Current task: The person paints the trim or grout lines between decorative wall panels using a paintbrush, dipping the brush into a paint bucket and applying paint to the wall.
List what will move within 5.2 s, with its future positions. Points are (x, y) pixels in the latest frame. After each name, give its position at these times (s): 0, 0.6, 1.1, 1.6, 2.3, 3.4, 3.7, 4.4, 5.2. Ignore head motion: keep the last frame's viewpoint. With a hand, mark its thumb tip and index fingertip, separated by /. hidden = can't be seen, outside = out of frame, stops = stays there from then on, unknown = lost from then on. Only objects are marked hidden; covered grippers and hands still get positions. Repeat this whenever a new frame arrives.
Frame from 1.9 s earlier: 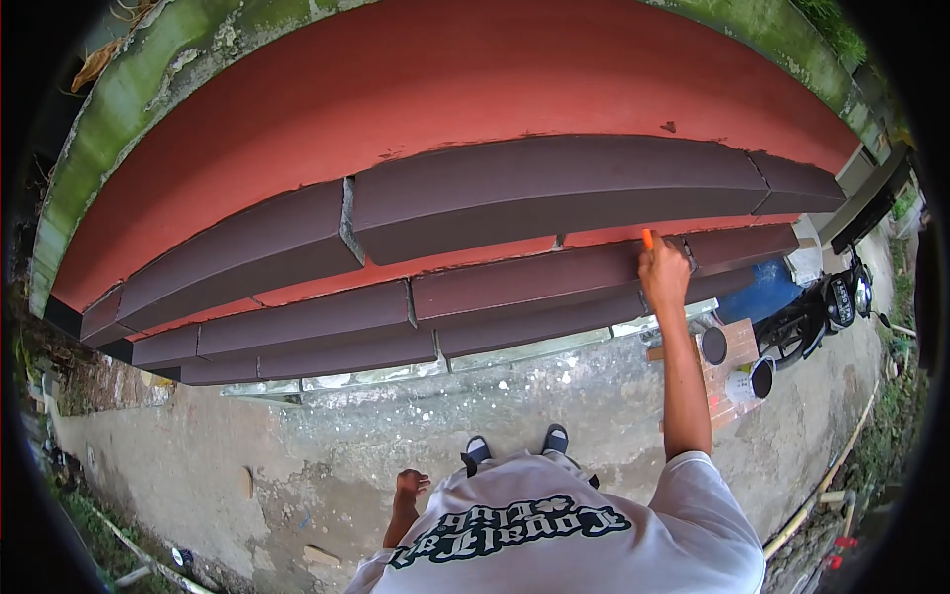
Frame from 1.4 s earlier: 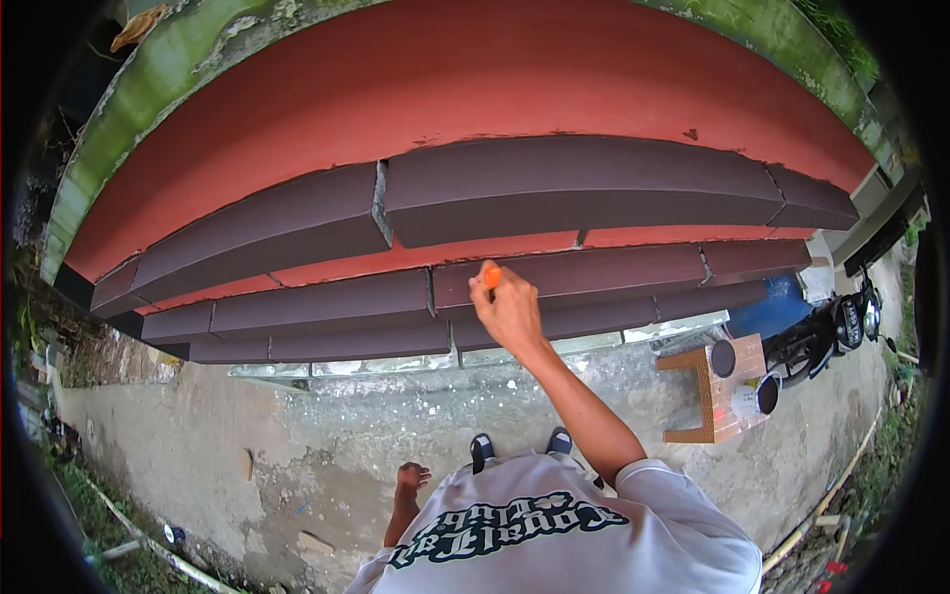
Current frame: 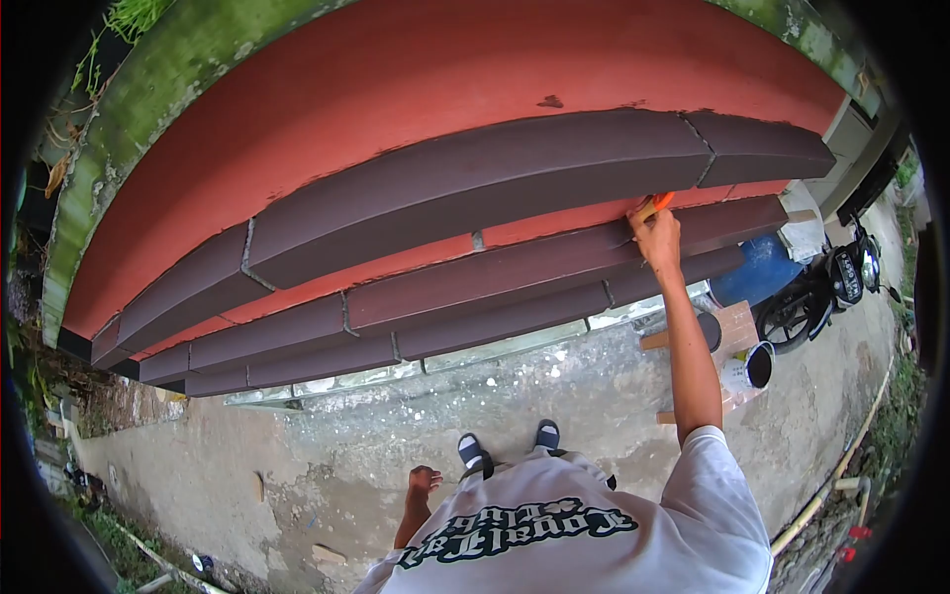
orange-handled paintbrush: (650, 209) (639, 221) (494, 248) (349, 303) (565, 414) (805, 424) (798, 379) (751, 366) (796, 356)
left hand: (430, 469)/(434, 467) (441, 463)/(445, 461) (413, 475)/(417, 472) (379, 492)/(385, 490) (418, 473)/(420, 471) (640, 415)/(640, 420) (688, 386)/(688, 391) (672, 524)/(668, 530) (669, 522)/(669, 521)
right hand: (632, 211)/(640, 213) (634, 227)/(642, 223) (483, 258)/(496, 261) (337, 310)/(347, 310) (572, 401)/(565, 405) (815, 419)/(807, 419) (801, 371)/(796, 375) (750, 364)/(750, 360) (805, 355)/(796, 351)

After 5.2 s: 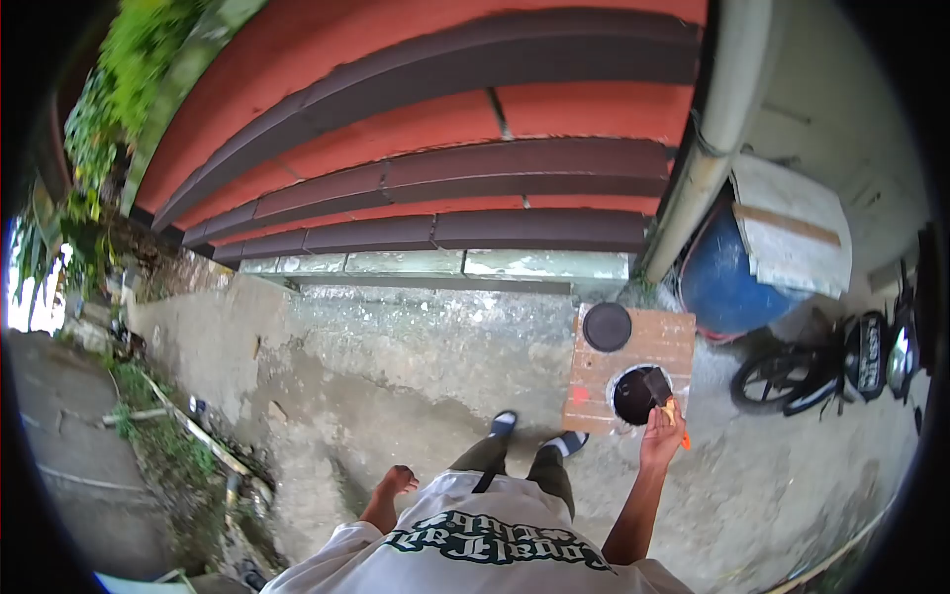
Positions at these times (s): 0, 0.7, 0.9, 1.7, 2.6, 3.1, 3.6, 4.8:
orange-handled paintbrush: (668, 405) (396, 352) (342, 328) (315, 229) (331, 226) (342, 229) stops
left hand: (411, 474)/(417, 477) (355, 495)/(362, 494) (348, 497)/(356, 497) (298, 412)/(303, 413) (281, 360)/(285, 362) (298, 372)/(301, 376) (298, 376)/(302, 379) (305, 385)/(309, 388)
right hand: (681, 413)/(676, 399) (406, 354)/(400, 342) (347, 330)/(346, 317) (313, 240)/(311, 231) (326, 228)/(332, 220) (339, 232)/(339, 224) stops

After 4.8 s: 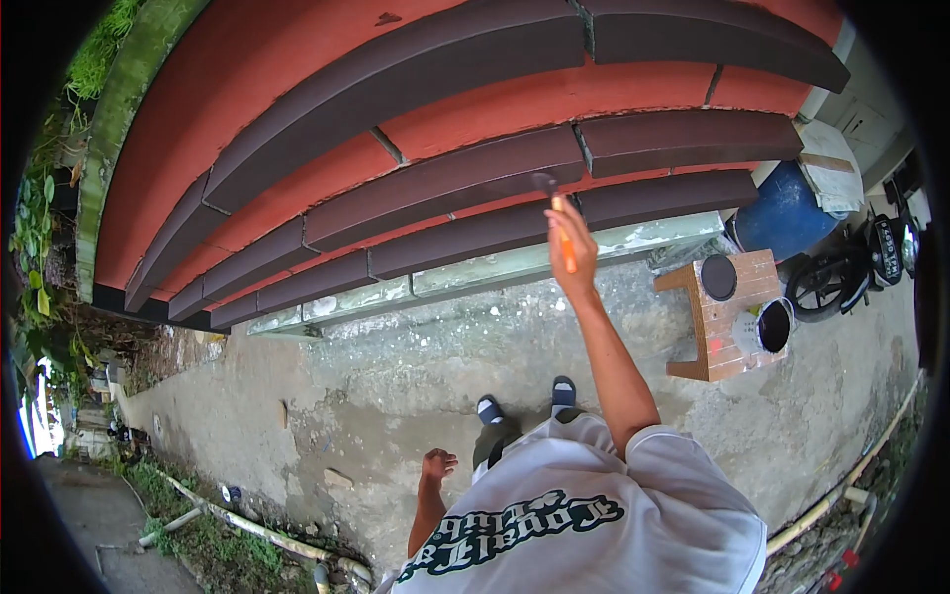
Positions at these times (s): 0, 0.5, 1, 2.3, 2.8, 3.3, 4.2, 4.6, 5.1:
orange-handled paintbrush: (560, 217) (467, 241) (497, 226) (473, 242) (419, 258) (428, 255) (321, 286) (385, 261) (315, 277)
left hand: (444, 452)/(449, 453) (447, 453)/(452, 455) (425, 461)/(431, 463) (372, 460)/(377, 460) (372, 454)/(377, 454) (386, 445)/(392, 446) (374, 454)/(381, 453) (362, 458)/(368, 457) (341, 446)/(347, 447)
right hand: (554, 222)/(552, 211) (470, 251)/(465, 241) (491, 232)/(487, 222) (459, 241)/(461, 231) (418, 266)/(412, 261) (423, 264)/(417, 257) (323, 294)/(313, 290) (377, 264)/(376, 254) (316, 285)/(309, 281)

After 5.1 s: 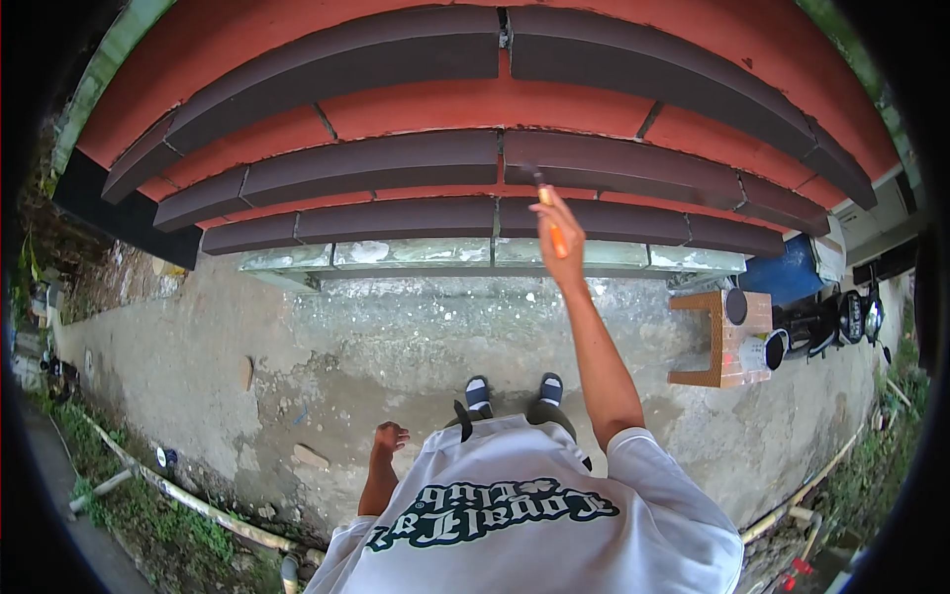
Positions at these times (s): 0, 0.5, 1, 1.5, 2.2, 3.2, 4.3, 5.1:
orange-handled paintbrush: (549, 206) (499, 215) (554, 199) (620, 215) (653, 225) (650, 219) (697, 226) (621, 211)
left hand: (398, 425)/(403, 426) (392, 421)/(396, 421) (382, 431)/(388, 428) (382, 427)/(388, 425) (412, 431)/(415, 425) (461, 425)/(464, 423) (466, 422)/(466, 419) (437, 415)/(447, 420)
right hand: (544, 216)/(535, 207) (499, 224)/(491, 219) (545, 206)/(539, 199) (609, 215)/(604, 206) (647, 229)/(643, 221) (643, 223)/(640, 213) (687, 226)/(684, 216) (611, 216)/(606, 209)

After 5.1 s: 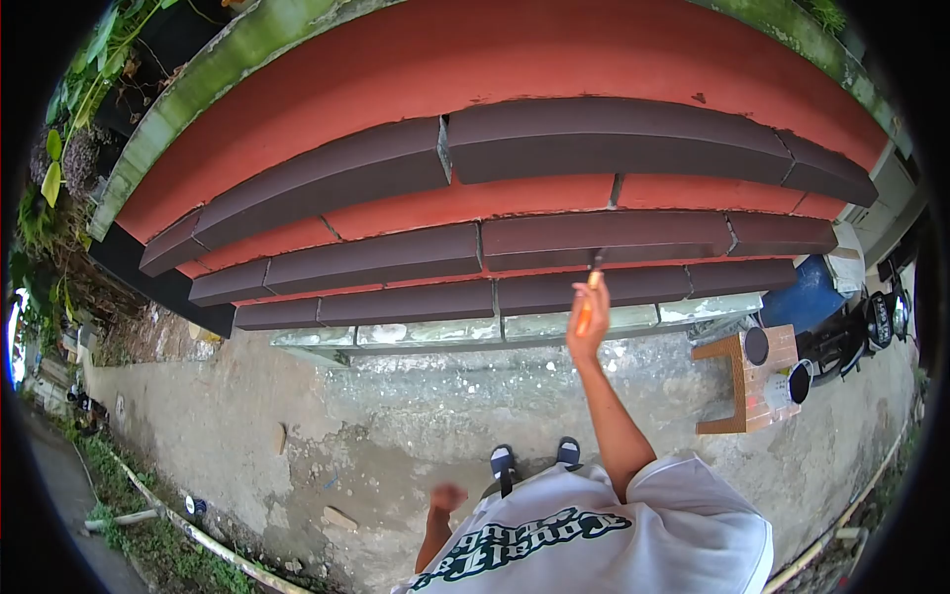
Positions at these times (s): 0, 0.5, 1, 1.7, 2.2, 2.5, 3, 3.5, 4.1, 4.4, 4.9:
orange-handled paintbrush: (592, 287) (576, 297) (556, 297) (590, 299) (485, 308) (578, 297) (538, 312) (725, 284) (745, 285) (696, 288) (721, 286)
left hand: (447, 482)/(457, 487) (426, 481)/(437, 488) (429, 477)/(437, 482) (425, 484)/(433, 487) (428, 497)/(436, 498) (445, 496)/(452, 498) (473, 483)/(483, 488) (493, 474)/(502, 478) (503, 463)/(511, 466) stops
right hand: (582, 293)/(578, 286) (571, 303)/(566, 294) (550, 302)/(544, 296) (581, 298)/(581, 289) (483, 318)/(477, 312) (573, 305)/(568, 295) (537, 324)/(529, 316) (721, 283)/(718, 276) (741, 287)/(738, 279) (691, 296)/(688, 290) (716, 290)/(712, 284)

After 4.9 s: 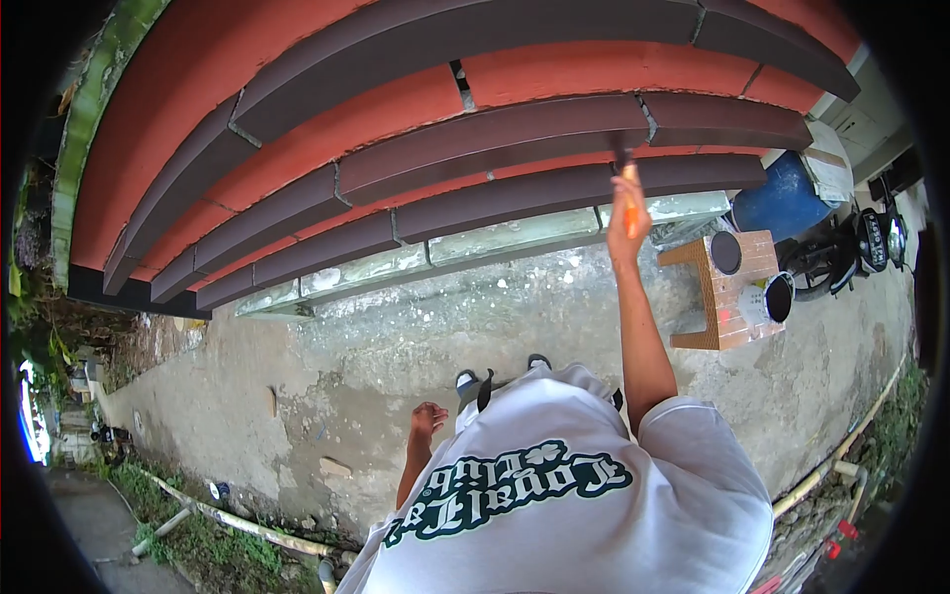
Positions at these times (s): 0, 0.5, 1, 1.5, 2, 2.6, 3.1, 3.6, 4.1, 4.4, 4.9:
orange-handled paintbrush: (629, 181) (553, 179) (469, 195) (375, 223) (336, 236) (401, 222) (330, 247) (411, 215) (359, 232) (431, 215) (378, 231)
left hand: (428, 404)/(436, 406) (430, 406)/(439, 410) (418, 418)/(427, 422) (384, 423)/(391, 425) (361, 421)/(369, 424) (360, 421)/(368, 424) (368, 412)/(376, 417) (365, 418)/(373, 423) (362, 421)/(370, 425) (351, 415)/(358, 421) (368, 429)/(375, 431)
right hand: (621, 187)/(616, 180) (548, 187)/(542, 179) (463, 207)/(456, 200) (373, 234)/(367, 228) (333, 246)/(328, 241) (396, 228)/(392, 219) (330, 258)/(323, 253) (400, 223)/(396, 212) (357, 242)/(351, 233) (425, 218)/(421, 209) (380, 242)/(373, 234)

